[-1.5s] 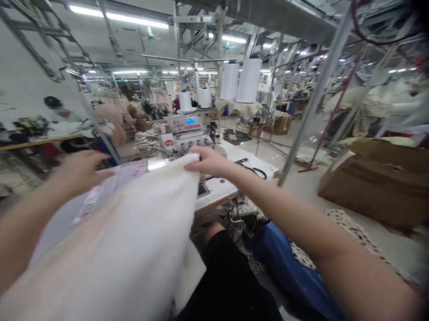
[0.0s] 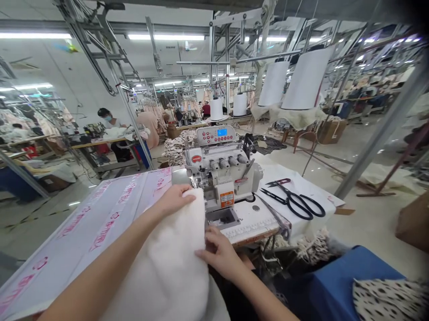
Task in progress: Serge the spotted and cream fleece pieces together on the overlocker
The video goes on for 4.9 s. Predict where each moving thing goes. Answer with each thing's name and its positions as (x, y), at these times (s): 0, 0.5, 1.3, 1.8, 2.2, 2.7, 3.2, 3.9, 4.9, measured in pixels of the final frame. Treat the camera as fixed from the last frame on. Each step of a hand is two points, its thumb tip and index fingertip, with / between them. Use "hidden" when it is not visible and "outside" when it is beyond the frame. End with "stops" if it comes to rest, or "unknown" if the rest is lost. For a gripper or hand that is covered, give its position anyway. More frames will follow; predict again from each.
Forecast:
cream and spotted fleece pieces: (168, 263) (173, 255) (174, 254) (176, 250) (177, 248) (177, 246) (176, 247) (174, 242) (169, 248)
left hand: (195, 197)/(191, 198) (193, 199)/(191, 202) (195, 197)/(194, 198) (195, 195)/(195, 197) (192, 189)/(192, 193) (190, 192)/(184, 198) (190, 190)/(187, 196) (187, 178)/(187, 179) (179, 179)/(174, 173)
right hand: (197, 255)/(204, 253) (199, 273)/(210, 281) (210, 203)/(208, 201) (205, 196)/(206, 199) (207, 191)/(205, 193) (200, 239)/(209, 247) (206, 243)/(219, 253) (198, 237)/(206, 239) (203, 236)/(206, 224)

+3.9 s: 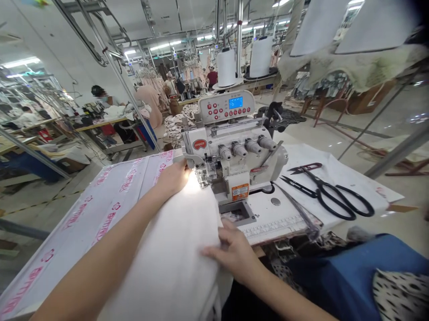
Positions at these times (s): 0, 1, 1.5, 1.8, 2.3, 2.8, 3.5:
cream and spotted fleece pieces: (174, 250) (168, 258) (154, 276) (179, 271) (162, 283) (139, 298) (134, 315)
left hand: (188, 168)/(188, 167) (177, 170)/(172, 161) (102, 236)/(100, 228) (150, 264)/(144, 248) unknown
right hand: (204, 245)/(213, 248) (210, 246)/(213, 227) outside outside unknown

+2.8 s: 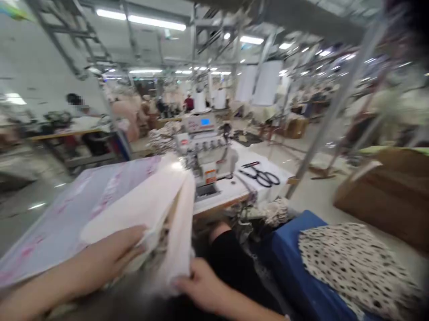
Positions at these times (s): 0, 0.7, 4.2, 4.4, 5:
cream and spotted fleece pieces: (151, 218) (152, 217) (168, 215) (165, 209) (162, 192)
right hand: (179, 274)/(178, 267) (186, 268)/(188, 276) unknown

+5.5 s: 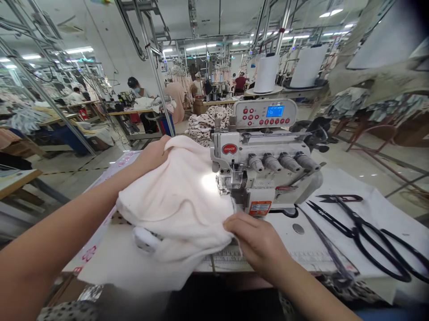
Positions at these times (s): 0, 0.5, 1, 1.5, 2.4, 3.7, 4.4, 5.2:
cream and spotted fleece pieces: (174, 205) (175, 211) (177, 214) (188, 234) (191, 227) (198, 238) (186, 228) (170, 250)
left hand: (170, 148)/(172, 143) (167, 150)/(162, 139) (176, 202)/(177, 181) (174, 189)/(180, 184) unknown
right hand: (238, 230)/(224, 237) (238, 222)/(235, 210) (181, 269)/(174, 260) (213, 301)/(206, 297) (221, 255)/(221, 259) (229, 241)/(238, 257) (207, 302)/(199, 286) (216, 306)/(222, 266)

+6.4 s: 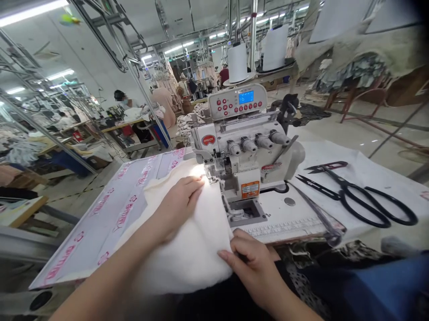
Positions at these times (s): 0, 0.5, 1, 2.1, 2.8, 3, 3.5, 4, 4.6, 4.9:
cream and spotted fleece pieces: (184, 232) (183, 226) (173, 222) (171, 255) (182, 240) (183, 237) (165, 281) (169, 296) (179, 291) (180, 284)
left hand: (202, 189)/(209, 185) (197, 169)/(202, 170) unknown
right hand: (222, 250)/(243, 265) (216, 219)/(230, 231) (197, 290)/(195, 296) outside outside outside outside outside outside outside

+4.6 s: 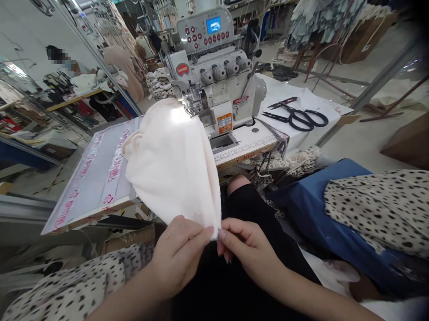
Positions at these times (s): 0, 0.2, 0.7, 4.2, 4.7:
cream and spotted fleece pieces: (176, 165) (175, 162) (176, 163) (169, 127) (165, 124)
left hand: (203, 237)/(216, 231) (207, 237)/(220, 232) (207, 235)/(220, 230) (191, 157)/(201, 158) (184, 123)/(185, 118)
right hand: (216, 231)/(220, 251) (219, 225)/(224, 249) (222, 224)/(231, 251) (212, 156)/(203, 163) (212, 145)/(207, 152)

